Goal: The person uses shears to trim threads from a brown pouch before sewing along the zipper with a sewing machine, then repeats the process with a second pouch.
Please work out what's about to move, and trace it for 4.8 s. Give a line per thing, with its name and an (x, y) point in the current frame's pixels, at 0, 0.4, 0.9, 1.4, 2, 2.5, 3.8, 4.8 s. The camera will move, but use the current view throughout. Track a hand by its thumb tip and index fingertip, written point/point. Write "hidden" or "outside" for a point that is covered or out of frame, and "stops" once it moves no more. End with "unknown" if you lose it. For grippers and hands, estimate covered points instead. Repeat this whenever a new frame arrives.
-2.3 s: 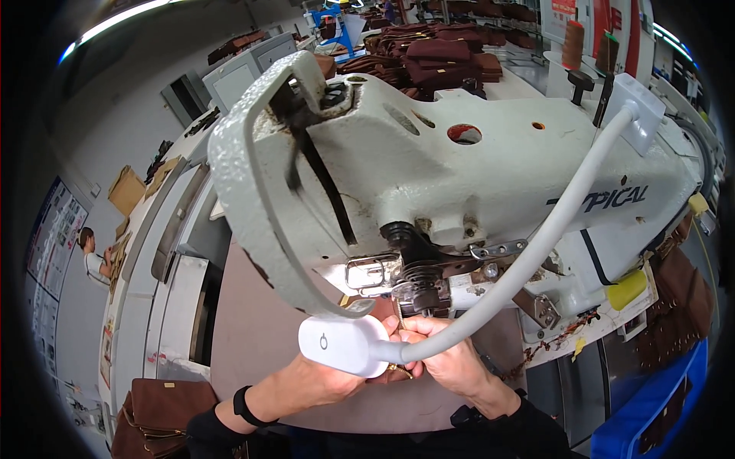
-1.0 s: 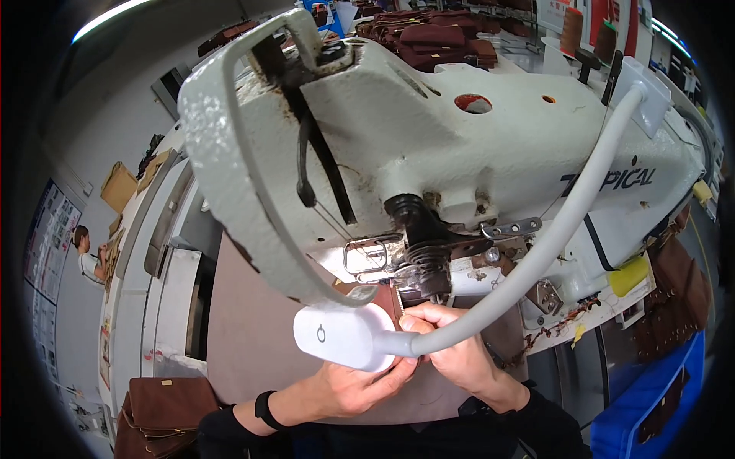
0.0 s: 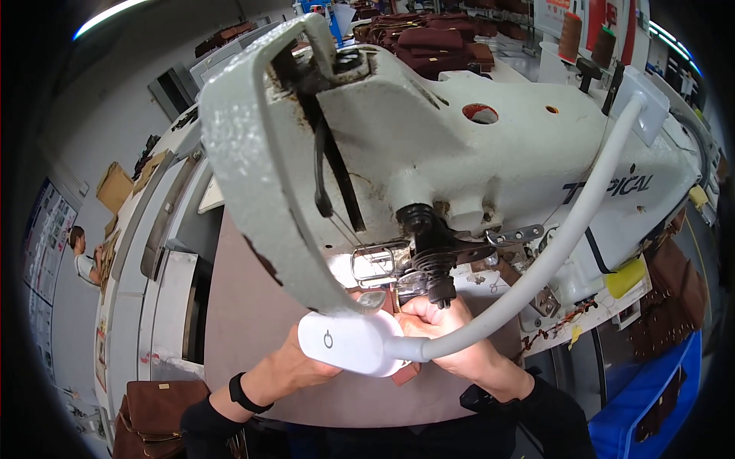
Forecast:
brown zippered pouch: (388, 321) (375, 305) (368, 300) (372, 302) (374, 298) stops
left hand: (370, 355)/(380, 323) (364, 348)/(390, 319) (364, 339)/(401, 320) (358, 338)/(390, 314) (358, 340)/(385, 316) (371, 341)/(390, 316) (374, 349)/(391, 316) (359, 339)/(369, 326)
right hand: (396, 317)/(400, 332) (399, 324)/(391, 327) (402, 324)/(391, 329) (401, 315)/(387, 313) (400, 314)/(388, 317) (399, 322)/(384, 311) (399, 311)/(382, 319) (397, 318)/(382, 313)

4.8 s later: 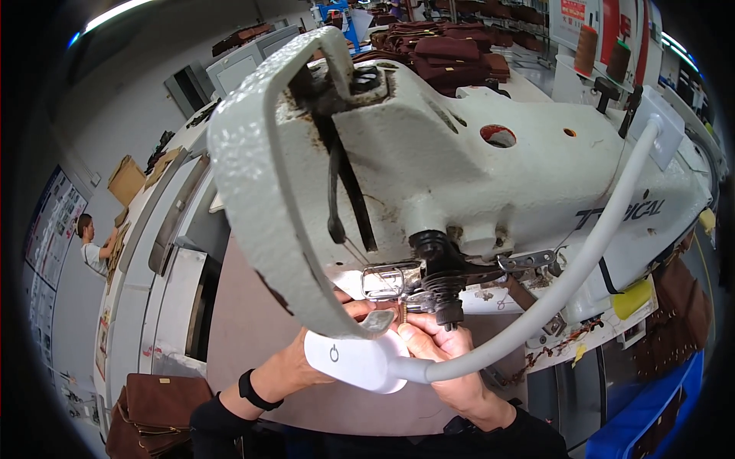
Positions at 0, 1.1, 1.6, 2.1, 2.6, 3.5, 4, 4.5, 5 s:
brown zippered pouch: (385, 312) (390, 315) (388, 321) (391, 315) (398, 316) (403, 331) stops
left hand: (364, 349)/(374, 336) (382, 355)/(392, 319) (385, 359)/(402, 337) (375, 347)/(382, 325) (356, 340)/(375, 321) (358, 339)/(377, 329) (360, 340)/(375, 332) (360, 337)/(378, 329) (360, 341)/(377, 323)
right hand: (403, 330)/(389, 324) (414, 323)/(420, 317) (431, 317)/(430, 325) (412, 330)/(418, 323) (411, 319)/(419, 314) (410, 307)/(427, 327) (415, 306)/(430, 319) (414, 304)/(429, 317) (419, 300)/(428, 299)

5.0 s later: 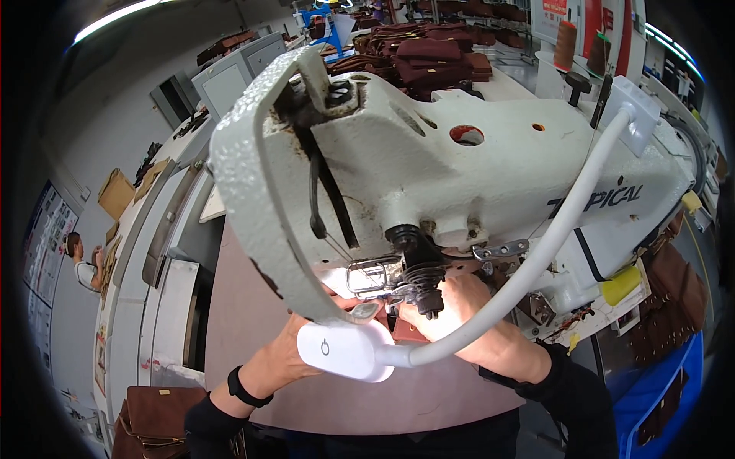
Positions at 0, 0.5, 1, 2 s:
brown zippered pouch: (396, 328) (393, 324) (390, 322) (376, 311)
left hand: (354, 341)/(369, 322) (345, 325)/(363, 313) (357, 340)/(369, 324) (360, 334)/(385, 315)
right hand: (408, 298)/(418, 296) (409, 295)/(410, 286) (408, 294)/(413, 285) (662, 87)/(671, 99)

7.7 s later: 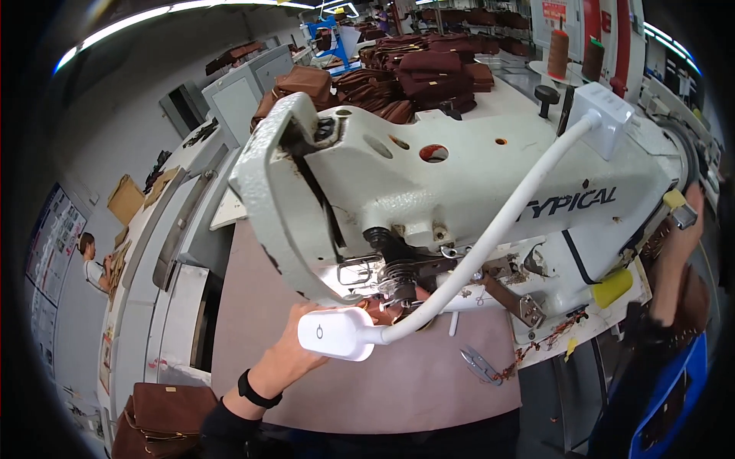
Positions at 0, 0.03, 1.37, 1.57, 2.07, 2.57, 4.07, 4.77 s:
brown zippered pouch: (373, 310) (375, 308) (318, 342) stops
metal thread snips: (480, 366) (480, 366) (480, 366) (480, 366) (412, 370) (366, 364) stops
left hand: (374, 327)/(367, 305) (375, 328)/(368, 307) (316, 384)/(316, 354) (323, 388)/(325, 357) (334, 392)/(330, 357) stops
right hand: (687, 177)/(685, 165) (686, 191)/(684, 178) (720, 222)/(710, 212) (495, 372)/(498, 357) (426, 373)/(428, 364) (380, 376)/(383, 365) (375, 376)/(391, 374) (380, 378)/(394, 377)

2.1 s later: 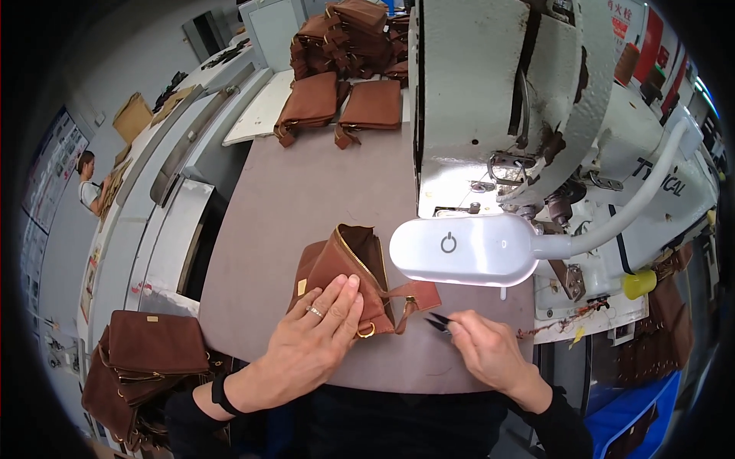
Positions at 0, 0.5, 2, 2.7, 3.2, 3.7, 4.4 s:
brown zippered pouch: (345, 279) (343, 278) (345, 277) (347, 276) (349, 278) (348, 279) (364, 317)
metal thread snips: (443, 324) (399, 310) (400, 307) (403, 313) (424, 326) (414, 315) (470, 312)
left hand: (351, 338)/(356, 296) (349, 341)/(356, 297) (351, 339)/(358, 296) (355, 340)/(362, 298) (356, 338)/(363, 298) (354, 340)/(364, 301) (342, 371)/(344, 344)
right hand: (454, 330)/(458, 320) (409, 326)/(415, 314) (405, 325)/(422, 325) (409, 329)/(423, 330) (426, 341)/(432, 323) (413, 325)/(411, 317) (445, 328)/(457, 298)

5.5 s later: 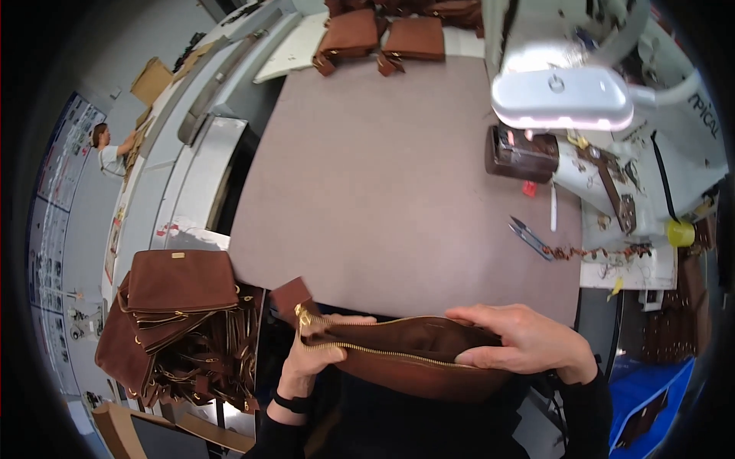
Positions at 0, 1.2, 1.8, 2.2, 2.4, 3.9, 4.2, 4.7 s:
brown zippered pouch: (402, 356) (433, 375) (432, 386) (433, 387) (434, 380) (446, 397) (439, 400) (439, 404)
metal thread snips: (531, 239) (531, 239) (531, 239) (531, 239) (531, 239) (527, 261) (455, 386) (450, 379)
left hand: (343, 362)/(363, 316) (399, 339)/(414, 333) (403, 338)/(416, 337) (402, 340)/(415, 339) (402, 337)/(416, 335) (411, 377)/(422, 374) (420, 375)/(430, 372) (424, 380)/(432, 379)
right hand: (459, 360)/(447, 310) (447, 347)/(444, 348) (456, 343)/(448, 358) (459, 344)/(456, 357) (453, 349)/(449, 343) (542, 269)/(541, 269) (445, 398)/(453, 386) (446, 389)/(456, 385)

